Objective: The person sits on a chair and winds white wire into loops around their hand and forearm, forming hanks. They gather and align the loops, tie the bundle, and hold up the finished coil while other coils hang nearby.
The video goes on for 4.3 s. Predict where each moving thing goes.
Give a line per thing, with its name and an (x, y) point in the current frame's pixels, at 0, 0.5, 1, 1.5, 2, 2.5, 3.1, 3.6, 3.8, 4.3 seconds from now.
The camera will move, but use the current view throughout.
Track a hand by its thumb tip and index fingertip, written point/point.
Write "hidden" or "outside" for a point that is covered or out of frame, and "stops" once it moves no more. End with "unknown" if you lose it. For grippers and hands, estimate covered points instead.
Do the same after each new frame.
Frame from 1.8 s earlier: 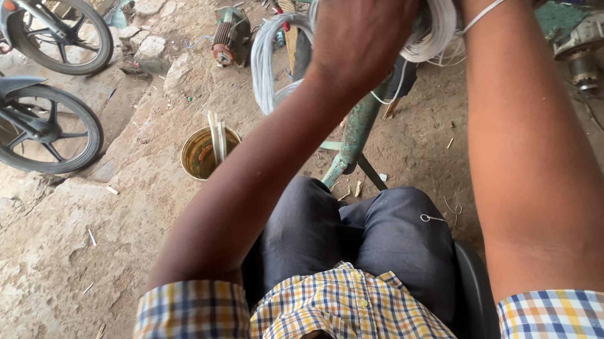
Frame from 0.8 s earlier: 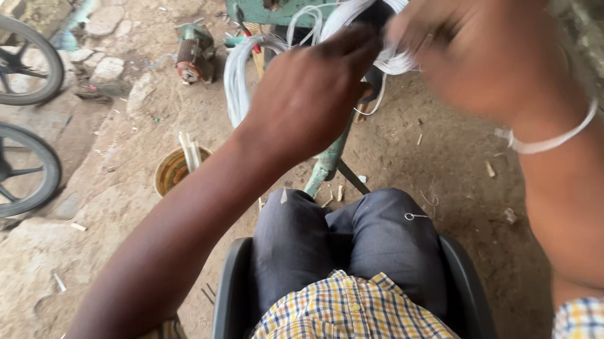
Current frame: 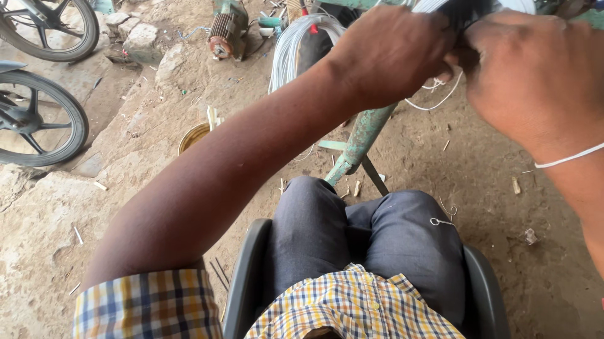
motor stator with white windings: (467, 11) (467, 21) (466, 32) (455, 24) (472, 25) (456, 18) (477, 14) (462, 28) (451, 27) (455, 20)
left hand: (447, 69)/(425, 56) (457, 36)/(448, 44) (432, 121)/(423, 90) (440, 45)/(439, 48) (448, 48)/(444, 46) (430, 32)/(435, 32) (455, 49)/(457, 36) (429, 85)/(427, 74) (407, 70)/(411, 68) (436, 36)/(414, 36)
right hand: (470, 56)/(484, 60) (515, 58)/(512, 58) (488, 115)/(502, 106) (467, 41)/(456, 30) (465, 40)/(459, 37) (460, 36)/(446, 26) (481, 40)/(474, 24) (463, 46)/(454, 40) (453, 45)/(442, 40) (461, 32)/(446, 35)

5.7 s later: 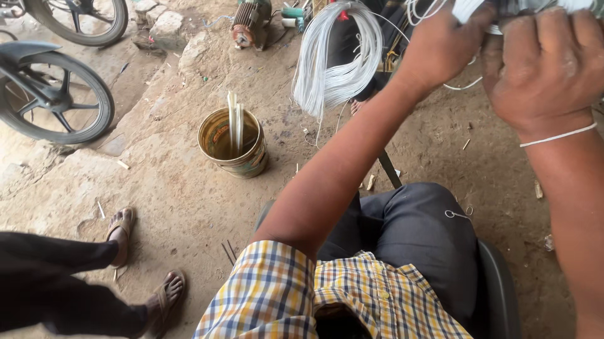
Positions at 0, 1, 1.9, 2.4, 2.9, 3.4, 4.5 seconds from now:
motor stator with white windings: (514, 9) (525, 6) (529, 13) (532, 17) stops
tied white wire coil: (336, 58) (336, 58) (336, 58) (358, 66) (392, 96) (457, 194) (496, 261)
white wire coil: hidden hidden hidden hidden (333, 71) (333, 71) (337, 166)
left hand: (489, 10)/(473, 19) (487, 28)/(476, 9) (290, 146)/(289, 139) (330, 36)/(322, 27) (363, 106)/(356, 83) (438, 213)/(432, 202) (277, 130)/(280, 112)
right hand: (509, 51)/(524, 51) (510, 20)/(513, 4) (457, 173)/(466, 157) (418, 187)/(421, 172) (411, 185)/(408, 175) (353, 103)/(368, 89) (372, 125)/(376, 140)

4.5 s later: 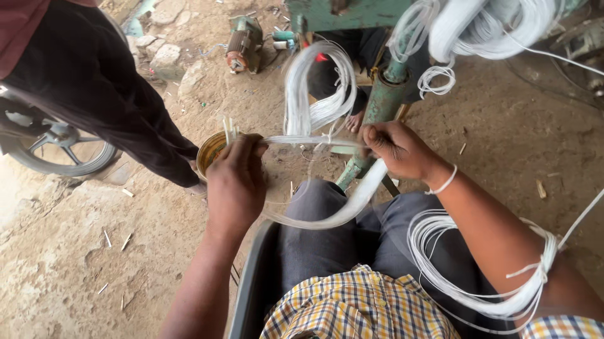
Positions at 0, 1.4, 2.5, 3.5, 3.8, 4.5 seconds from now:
tied white wire coil: (481, 268) (495, 268) (445, 207) (442, 291) (387, 138) (441, 264)
white wire coil: (326, 181) (326, 180) (322, 87) (323, 102) stops
left hand: (263, 151)/(264, 134) (319, 164)/(331, 133) (305, 57)/(297, 38) (498, 293)/(535, 287) (603, 236)/outside (507, 222)/(560, 196)
right hand: (357, 139)/(363, 153) (347, 157)/(344, 157) (353, 52)/(355, 61) (350, 246)/(347, 231) (577, 184)/(547, 177) (559, 212)/(536, 193)

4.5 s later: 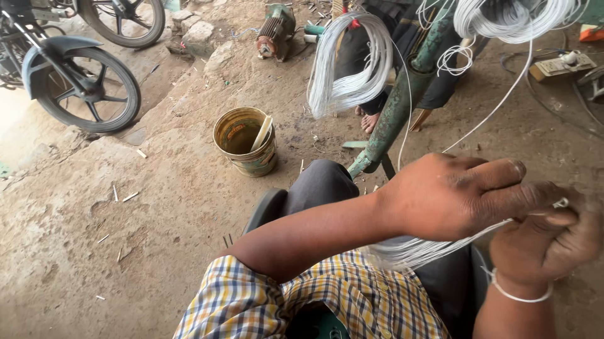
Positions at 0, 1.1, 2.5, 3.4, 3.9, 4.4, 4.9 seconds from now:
tied white wire coil: (434, 247) (457, 192) (382, 204) (423, 194) (423, 188) (405, 208) (445, 258)
left hand: (505, 211)/(558, 185) (481, 216)/(507, 169) (385, 181)/(424, 121) (433, 209)/(459, 154) (416, 158)/(449, 106) (396, 152)/(432, 142) (412, 199)/(454, 197)
right hand: (556, 209)/(537, 195) (430, 274)/(506, 189) (459, 239)/(449, 235) (397, 281)/(464, 192) (429, 255)/(471, 191) (426, 285)/(423, 224) (446, 210)/(425, 178)

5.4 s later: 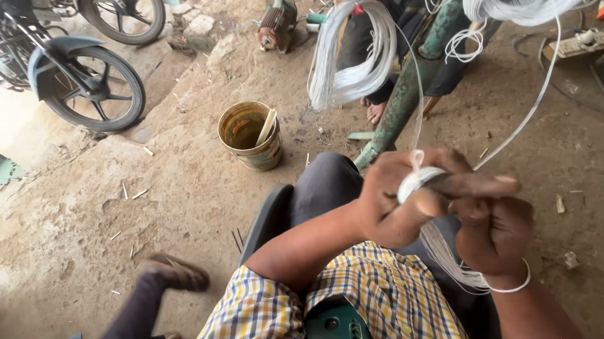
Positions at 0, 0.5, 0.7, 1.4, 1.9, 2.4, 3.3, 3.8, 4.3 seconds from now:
tied white wire coil: (439, 231) (407, 186) (400, 174) (416, 155) (406, 202) (461, 205) (424, 198) (529, 207) (499, 202)
left hand: (420, 189)/(462, 178) (316, 79)/(377, 67) (307, 60)/(364, 49) (383, 108)/(394, 112) (448, 160)/(443, 149) (417, 163)/(419, 164) (550, 211)/(549, 180) (471, 229)/(465, 209) (393, 218)/(394, 218)
right hand: (475, 200)/(458, 194) (447, 230)/(448, 220) (426, 239)/(442, 218) (412, 214)/(445, 206) (475, 157)/(456, 165) (580, 195)/(541, 212) outside/(585, 204) unknown

